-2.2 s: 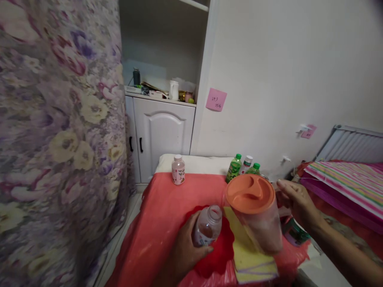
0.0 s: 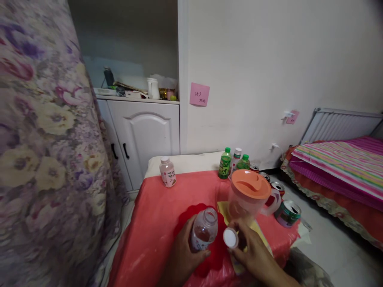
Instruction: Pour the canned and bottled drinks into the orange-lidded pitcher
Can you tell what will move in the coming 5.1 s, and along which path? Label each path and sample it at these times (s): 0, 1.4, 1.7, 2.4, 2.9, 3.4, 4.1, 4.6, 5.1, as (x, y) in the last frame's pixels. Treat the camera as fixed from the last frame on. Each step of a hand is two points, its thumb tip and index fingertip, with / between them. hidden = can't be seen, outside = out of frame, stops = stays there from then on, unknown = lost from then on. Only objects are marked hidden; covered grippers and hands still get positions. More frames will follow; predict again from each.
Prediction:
white bottle cap: (230, 238) (218, 213) (210, 216) (209, 213) stops
right hand: (233, 249)/(229, 234) (218, 223)/(215, 204) (216, 224)/(204, 209) (212, 220)/(206, 211) (216, 221)/(205, 212) (214, 221)/(206, 215) (209, 223)/(204, 209) (207, 224)/(212, 214) (215, 217)/(213, 200)

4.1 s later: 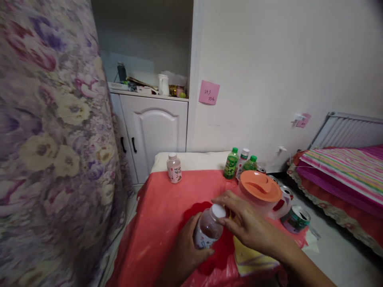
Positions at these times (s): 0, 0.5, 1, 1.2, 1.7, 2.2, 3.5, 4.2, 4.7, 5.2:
small clear bottle with patterned label: (209, 227) (208, 227) (206, 225) (205, 224) (207, 226) (209, 228) (209, 229) (228, 164) (221, 165) (220, 169)
white bottle cap: (218, 211) (217, 211) (215, 210) (213, 208) (216, 211) (218, 214) (219, 215) (240, 147) (224, 152) (224, 157)
left hand: (213, 251)/(206, 214) (212, 251)/(207, 213) (208, 250)/(204, 211) (207, 248)/(204, 210) (208, 250)/(204, 212) (206, 252)/(205, 215) (205, 251)/(204, 215) (201, 232)/(197, 208) (196, 227)/(195, 210) unknown
right hand: (217, 220)/(212, 206) (215, 222)/(220, 212) (223, 215)/(222, 198) (225, 215)/(221, 201) (217, 221)/(213, 204) (215, 223)/(217, 213) (216, 226)/(213, 210) (235, 153)/(232, 146) (221, 155)/(222, 152) (220, 159)/(222, 156)

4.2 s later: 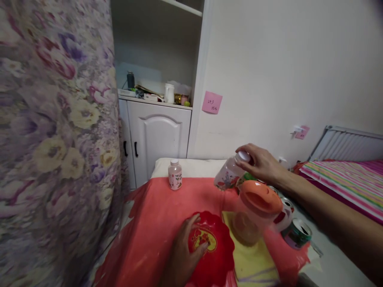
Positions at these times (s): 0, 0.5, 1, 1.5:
small clear bottle with patterned label: (230, 173) (222, 173) (221, 177) (220, 177)
white bottle cap: (243, 156) (226, 160) (226, 165) (225, 165)
right hand: (238, 162)/(235, 155) (223, 163)/(224, 160) stops

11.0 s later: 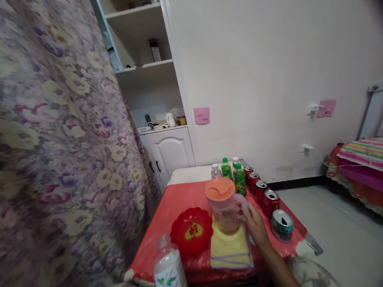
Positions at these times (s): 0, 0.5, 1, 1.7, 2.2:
clear pitcher with orange lid: (224, 206) (224, 206) (224, 206) (220, 206) (215, 205)
right hand: (242, 206)/(236, 204) (244, 206)/(237, 205) (245, 206)/(241, 209) (238, 197)/(239, 209) (228, 190)/(234, 203)

